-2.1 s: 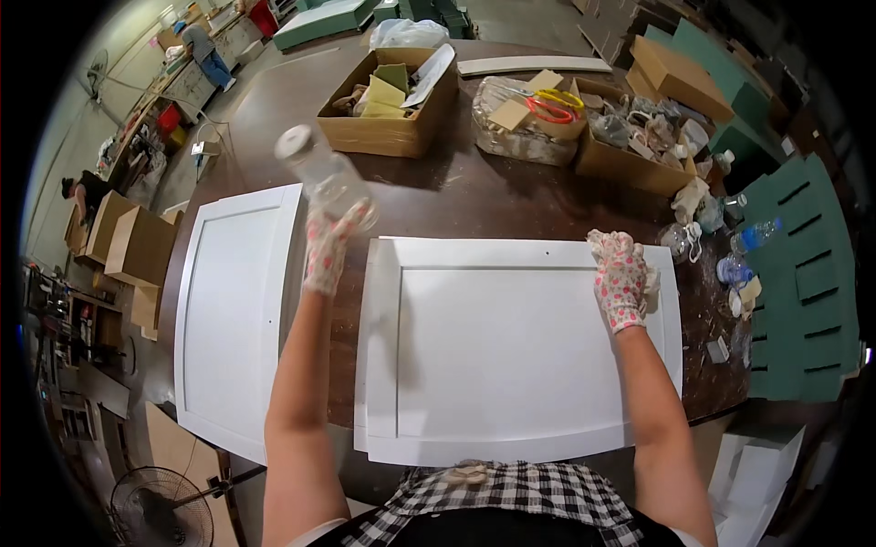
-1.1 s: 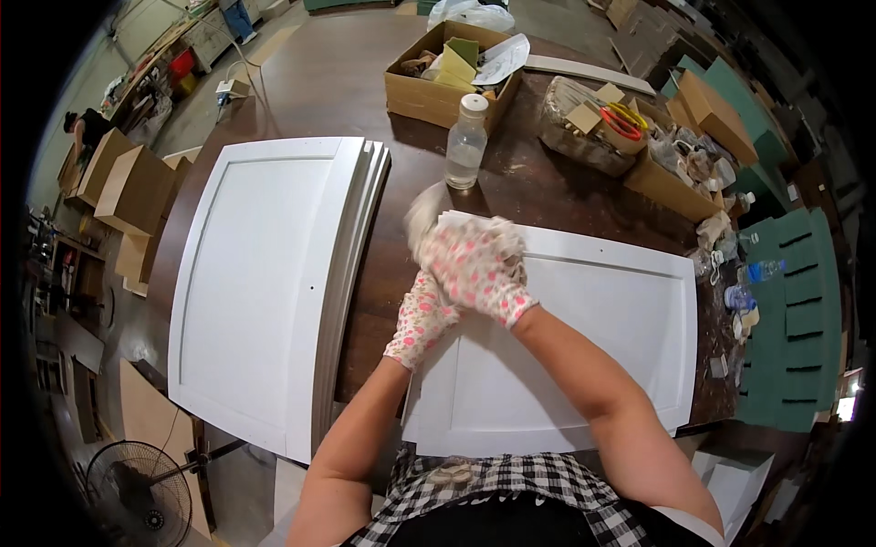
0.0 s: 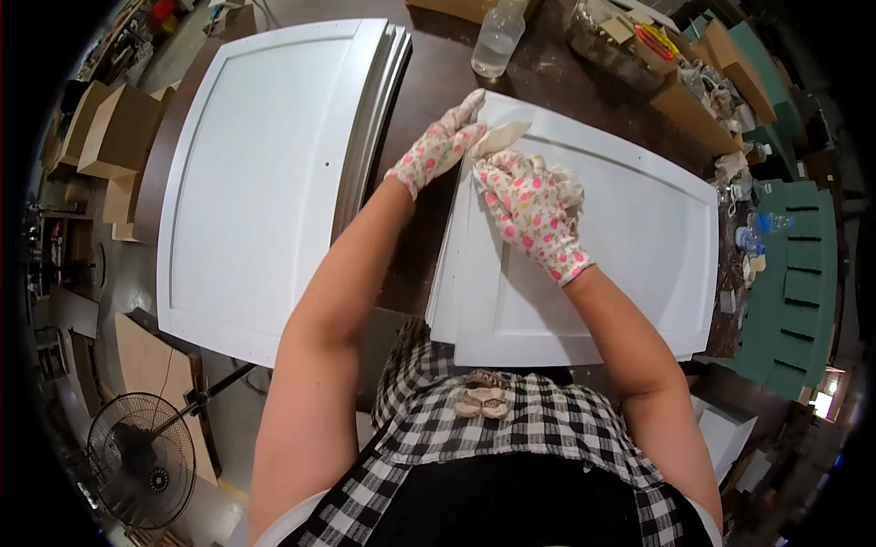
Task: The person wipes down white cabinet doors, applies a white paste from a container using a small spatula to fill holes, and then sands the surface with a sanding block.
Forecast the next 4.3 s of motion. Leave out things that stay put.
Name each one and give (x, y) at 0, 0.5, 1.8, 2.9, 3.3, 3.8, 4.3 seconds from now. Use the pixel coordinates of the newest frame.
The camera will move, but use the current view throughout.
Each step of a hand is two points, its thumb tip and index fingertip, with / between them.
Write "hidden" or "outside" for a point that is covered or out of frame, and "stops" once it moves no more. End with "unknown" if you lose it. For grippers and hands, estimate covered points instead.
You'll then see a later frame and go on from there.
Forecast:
crumpled off-white rag: (527, 161) (527, 299) (710, 339) (709, 200) (692, 336) (729, 328) (725, 319)
white cabinet door: (597, 243) (597, 243) (565, 248) stops
left hand: (476, 127)/(481, 96) (500, 121)/(479, 89) (430, 117)/(428, 74) (653, 170)/(643, 154) (653, 165)/(639, 149) (653, 167)/(639, 156) (653, 169)/(641, 157)
right hand: (492, 195)/(486, 173) (492, 354)/(472, 338) (713, 335)/(715, 330) (682, 177)/(680, 169) (677, 362)/(675, 352) (704, 320)/(708, 306) (682, 279)/(682, 279)

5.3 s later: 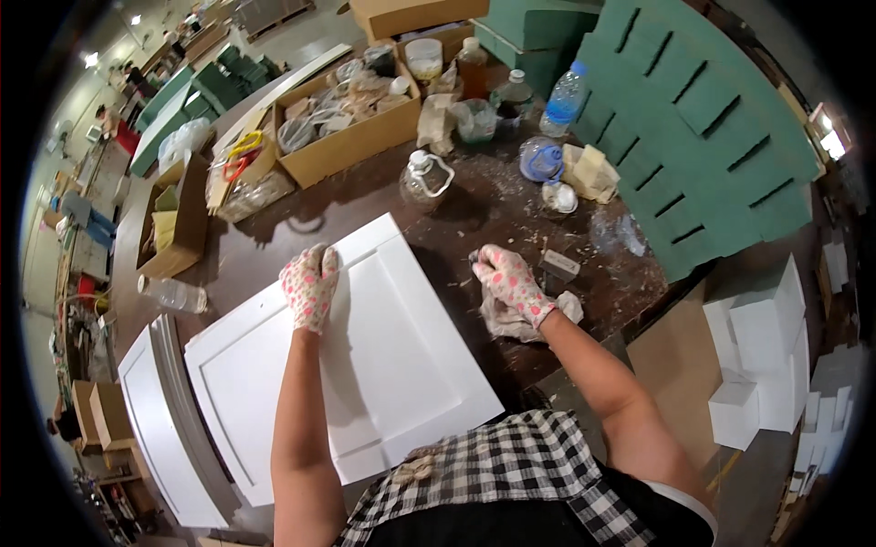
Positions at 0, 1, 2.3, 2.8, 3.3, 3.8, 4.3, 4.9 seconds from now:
small black-handled spatula: (476, 256) hidden hidden (358, 395) (270, 460) (275, 475) (273, 508) hidden
small clear cup of white paste: hidden hidden (358, 248) (326, 414) (238, 487) (264, 510) (282, 520) (286, 533)
left hand: (330, 253)/(324, 249) (326, 257)/(321, 253) (378, 266)/(347, 193) (361, 434)/(281, 377) (256, 502)/(220, 459) (278, 527)/(249, 484) (296, 533)/(259, 491) (301, 545)/(275, 512)
right hand: (479, 263)/(483, 264) (410, 164)/(410, 139) (502, 288)/(488, 276) (372, 410)/(353, 383) (287, 467)/(275, 444) (286, 475)/(284, 455) (294, 509)/(280, 492) outside/(288, 544)

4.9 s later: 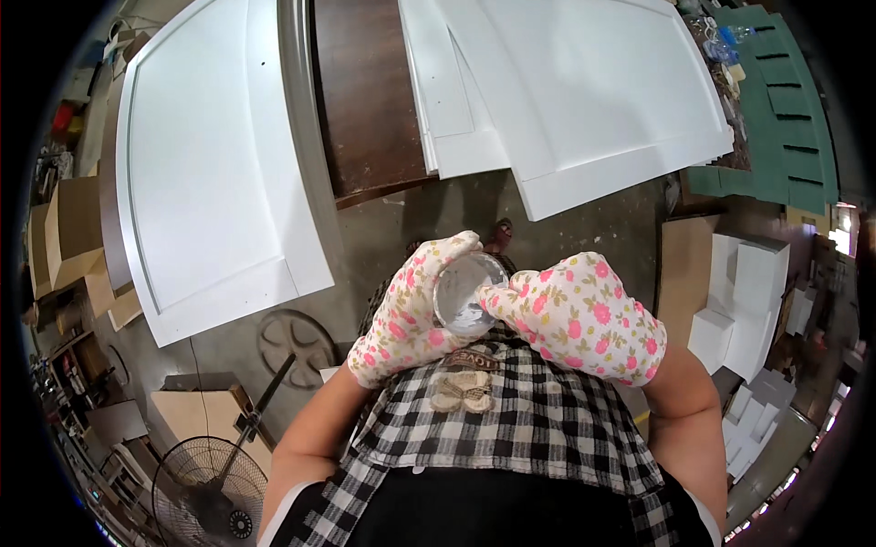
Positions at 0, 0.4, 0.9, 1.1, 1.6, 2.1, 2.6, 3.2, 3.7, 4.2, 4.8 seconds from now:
small black-handled spatula: hidden hidden hidden hidden hidden hidden hidden (514, 273) hidden hidden (547, 255)
small clear cup of white paste: (468, 294) (471, 297) (468, 287) (464, 288) (464, 297) (470, 298) (481, 287) (499, 276) (502, 286) (491, 295) (484, 279)
left hand: (482, 324)/(475, 239) (481, 323)/(481, 241) (484, 320)/(474, 230) (482, 328)/(468, 229) (487, 333)/(472, 236) (488, 332)/(477, 254) (496, 325)/(478, 243) (517, 307)/(496, 228) (516, 309)/(504, 237) (505, 314)/(495, 247) (495, 303)/(484, 239)
right hand: (525, 319)/(512, 304) (518, 318)/(496, 301) (514, 309)/(493, 290) (509, 322)/(482, 295) (502, 306)/(489, 296) (510, 315)/(499, 305) (526, 278)/(510, 269) (554, 276)/(536, 263) (547, 297)/(538, 288) (529, 309)/(523, 301) (568, 265)/(554, 244)

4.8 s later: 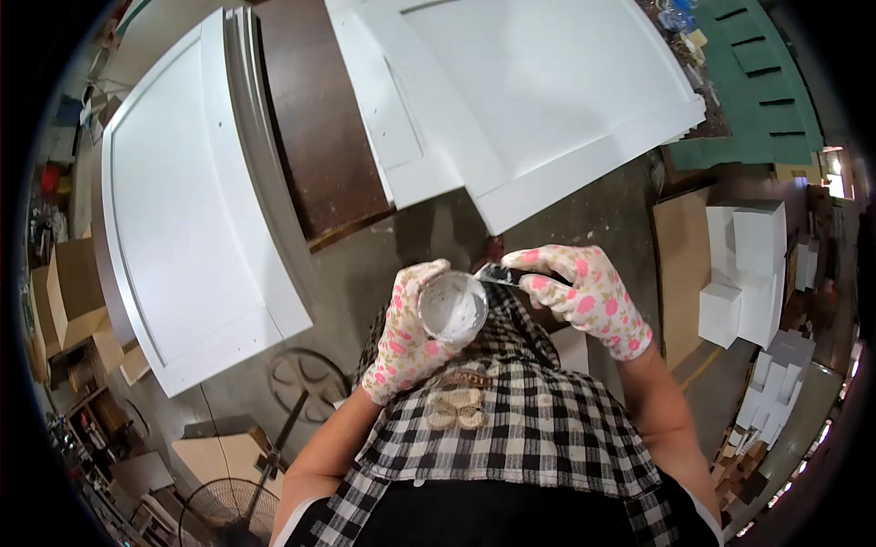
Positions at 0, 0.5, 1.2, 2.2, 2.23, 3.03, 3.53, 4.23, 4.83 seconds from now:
small black-handled spatula: (506, 276) (499, 236) (492, 230) (500, 223) (500, 224) (497, 225) (512, 222) hidden hidden
right hand: (529, 283)/(513, 263) (521, 263)/(512, 229) (517, 258)/(502, 224) (534, 252)/(506, 218) (535, 250)/(506, 216) (533, 248)/(501, 217) (551, 238)/(517, 215) (509, 316)/(469, 304) (496, 320)/(488, 314)

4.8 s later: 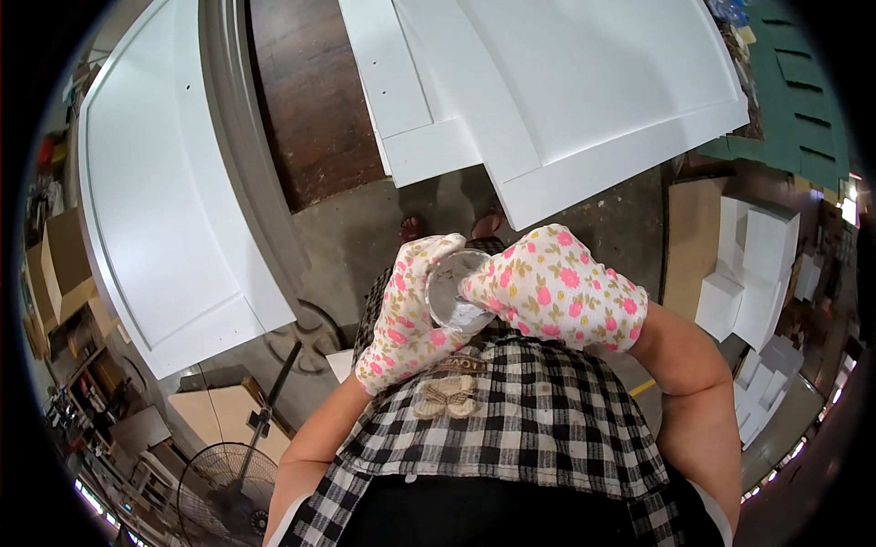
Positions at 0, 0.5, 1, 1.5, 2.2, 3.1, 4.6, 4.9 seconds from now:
small black-handled spatula: hidden (512, 264) (520, 219) (520, 212) (515, 206) (519, 205) (542, 178) (623, 190)
small clear cup of white paste: (463, 284) (462, 283) (468, 283) (466, 281) (468, 278) (467, 275) (462, 272) (504, 261)
right hand: (500, 304)/(492, 297) (539, 270)/(518, 242) (565, 248)/(525, 211) (562, 234)/(529, 202) (557, 232)/(526, 198) (548, 235)/(529, 201) (562, 206)/(559, 175) (616, 207)/(605, 178)

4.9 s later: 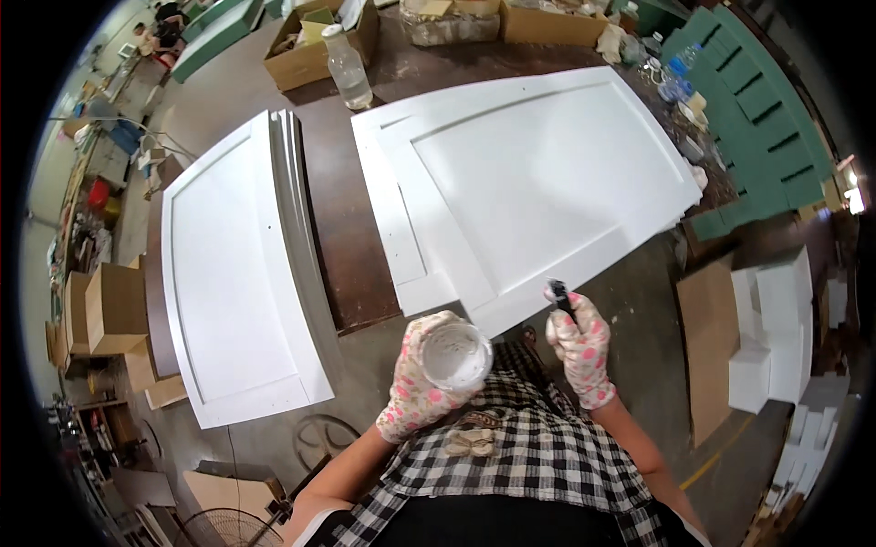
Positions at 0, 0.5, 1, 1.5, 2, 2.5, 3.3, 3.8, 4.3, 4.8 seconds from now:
white cabinet door: (531, 189) (531, 189) (531, 189) (518, 200) (527, 187) (537, 83) (431, 91) (344, 253) (228, 292) (230, 268)
small black-handled spatula: (563, 299) (597, 288) (677, 160) (646, 128) (643, 121) (616, 69) (612, 28) (379, 18) (392, 45) (536, 110)
small clear cup of white paste: (456, 356) (587, 281) (679, 141) (649, 119) (658, 111) stops
left hand: (482, 384)/(449, 320) (590, 319)/(560, 258) (609, 215)/(574, 153) (573, 266)/(547, 223) (577, 265)/(585, 229) (579, 76)/(579, 31) (307, 184)/(313, 188) (298, 448)/(297, 423) (231, 440)/(232, 416) (184, 407)/(163, 426)
right hand: (557, 313)/(548, 294) (609, 298)/(603, 276) (688, 173)/(678, 181) (648, 134)/(642, 131) (651, 122)/(639, 117) (607, 59)/(604, 45) (592, 41)/(597, 27) (403, 35)/(387, 32) (404, 45)/(386, 62) (541, 104)/(521, 116)

